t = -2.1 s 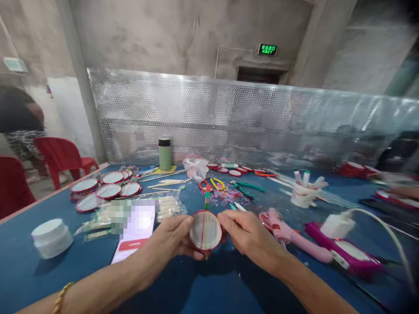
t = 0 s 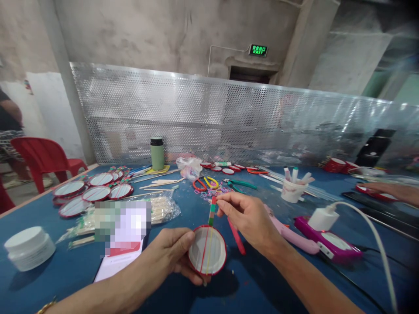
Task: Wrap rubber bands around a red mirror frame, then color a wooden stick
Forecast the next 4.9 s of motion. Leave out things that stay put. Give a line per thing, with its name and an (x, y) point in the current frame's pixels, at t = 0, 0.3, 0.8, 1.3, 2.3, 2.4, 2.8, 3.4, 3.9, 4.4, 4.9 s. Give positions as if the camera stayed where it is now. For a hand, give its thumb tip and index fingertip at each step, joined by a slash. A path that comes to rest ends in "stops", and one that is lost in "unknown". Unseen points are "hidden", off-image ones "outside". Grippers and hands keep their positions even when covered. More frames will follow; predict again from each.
red mirror frame with colored stick and bands: (208, 249) (198, 226) (195, 227) (194, 237) (204, 260) (204, 261) (203, 259) (205, 256) (205, 257) (205, 246) (202, 270)
left hand: (199, 230)/(208, 255) (187, 215)/(203, 227) (191, 214)/(192, 234) (191, 219)/(182, 246) (197, 215)/(200, 208) (197, 215)/(199, 212) (196, 214)/(193, 217) (168, 207)/(166, 210) (145, 193)/(137, 199) unknown
right hand: (219, 200)/(215, 207) (211, 206)/(212, 221) (202, 219)/(205, 232) (204, 228)/(208, 242) (209, 239)/(215, 254) (209, 241)/(216, 256) (209, 240)/(214, 254) (212, 237)/(217, 251) (213, 239)/(217, 252) (212, 232)/(217, 245) (212, 248)/(216, 259)

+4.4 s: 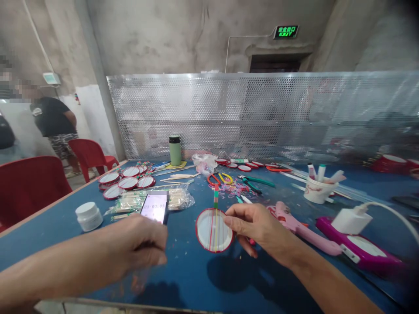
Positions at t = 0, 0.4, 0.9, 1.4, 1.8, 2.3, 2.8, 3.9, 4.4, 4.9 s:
red mirror frame with colored stick and bands: (215, 229) (211, 247) (213, 243) (216, 238) (214, 230) (214, 227) (183, 186) (109, 176) (109, 176) hidden
right hand: (221, 217)/(226, 231) (219, 229)/(224, 241) (224, 244)/(224, 250) (223, 225)/(226, 237) (220, 219)/(221, 231) (221, 215)/(221, 228) (225, 205)/(226, 218) (218, 217)/(225, 230) stops

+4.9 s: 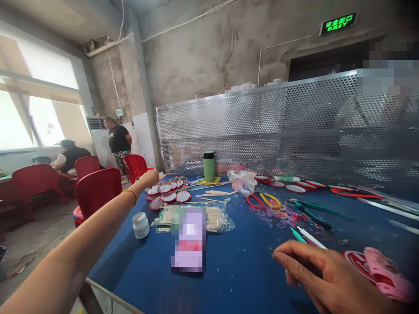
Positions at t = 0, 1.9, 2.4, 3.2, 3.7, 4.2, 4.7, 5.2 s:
plain red mirror frame: (278, 184) (277, 186) (307, 171) (276, 302) (274, 301) (270, 297) (278, 301) (265, 291)
thin pale rubber band: hidden hidden hidden hidden hidden hidden (264, 230) (260, 247)

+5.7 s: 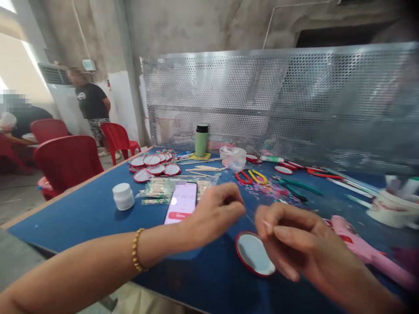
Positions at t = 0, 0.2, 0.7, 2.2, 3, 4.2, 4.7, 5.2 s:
plain red mirror frame: (255, 254) (255, 254) (255, 254) (253, 249) (252, 225) (250, 210) (256, 217) (250, 218)
thin pale rubber band: (257, 222) (241, 204) (293, 222) (250, 239) (243, 206) (237, 204) (243, 211) (239, 212)
left hand: (237, 206)/(238, 209) (227, 186)/(230, 189) (264, 224)/(258, 232) (236, 227)/(240, 234) (238, 206)/(243, 208) (236, 195)/(236, 191) (241, 204)/(242, 199) (238, 206)/(238, 202)
right hand: (266, 226)/(267, 236) (256, 227)/(250, 237) (288, 224)/(284, 211) (246, 254)/(243, 240) (256, 217)/(245, 218) (252, 240)/(238, 208) (251, 236)/(240, 203) (253, 242)/(237, 208)

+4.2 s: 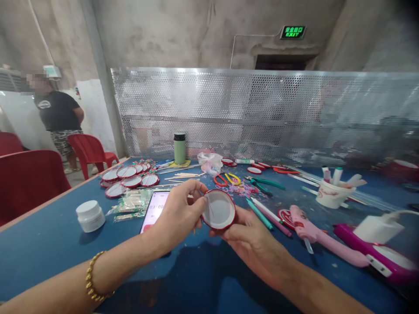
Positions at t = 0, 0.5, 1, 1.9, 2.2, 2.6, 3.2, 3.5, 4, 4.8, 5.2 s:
plain red mirror frame: (218, 210) (224, 216) (220, 218) (233, 256) (229, 257) (231, 259) (229, 258) (229, 259) (229, 259) (220, 232) (223, 230)
thin pale rubber band: (209, 207) (215, 212) (212, 214) (224, 250) (221, 251) (222, 252) (220, 252) (221, 253) (221, 254) (214, 228) (217, 227)
left hand: (208, 198)/(208, 194) (213, 206)/(214, 201) (211, 208)/(212, 204) (233, 233)/(220, 238) (230, 236)/(219, 237) (234, 235)/(220, 240) (228, 234)/(218, 240) (229, 235)/(221, 239) (233, 236)/(222, 239) (218, 212)/(215, 218) (221, 211)/(218, 216)
right hand: (222, 239)/(209, 210) (221, 234)/(211, 205) (223, 240)/(209, 210) (228, 209)/(215, 213) (224, 214)/(212, 217) (224, 216)/(211, 216) (224, 217)/(211, 217) (224, 218)/(212, 217) (224, 218)/(211, 218) (222, 213)/(214, 215) (225, 212)/(215, 215)

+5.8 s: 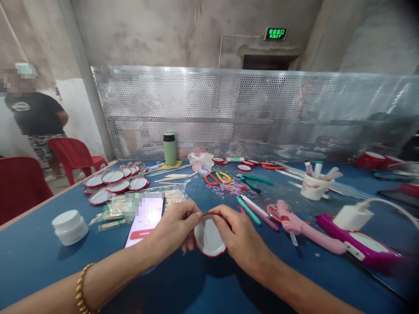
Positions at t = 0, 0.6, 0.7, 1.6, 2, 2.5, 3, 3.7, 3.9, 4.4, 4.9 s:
plain red mirror frame: (211, 235) (214, 230) (214, 230) (215, 232) (215, 231) (215, 231) (222, 214) (223, 214) (222, 214) stops
thin pale rubber band: (204, 233) (207, 228) (208, 228) (207, 229) (208, 229) (208, 228) (218, 212) (219, 212) (218, 213) stops
small plain wooden stick: hidden hidden hidden hidden hidden hidden (205, 262) (210, 274) (214, 282) (219, 302) (214, 307)
left hand: (208, 211)/(201, 225) (208, 212)/(206, 213) (207, 211)/(206, 212) (206, 210)/(203, 214) (206, 211)/(203, 215) (206, 210)/(204, 215) (221, 226)/(216, 230) (224, 231)/(231, 244) (224, 230)/(231, 243) (228, 232)/(236, 254) (234, 250)/(236, 262)
right hand: (213, 214)/(205, 219) (218, 211)/(209, 215) (218, 211)/(208, 214) (218, 211)/(207, 214) (218, 212)/(208, 215) (218, 210)/(208, 215) (227, 200)/(220, 201) (227, 198)/(220, 200) stops

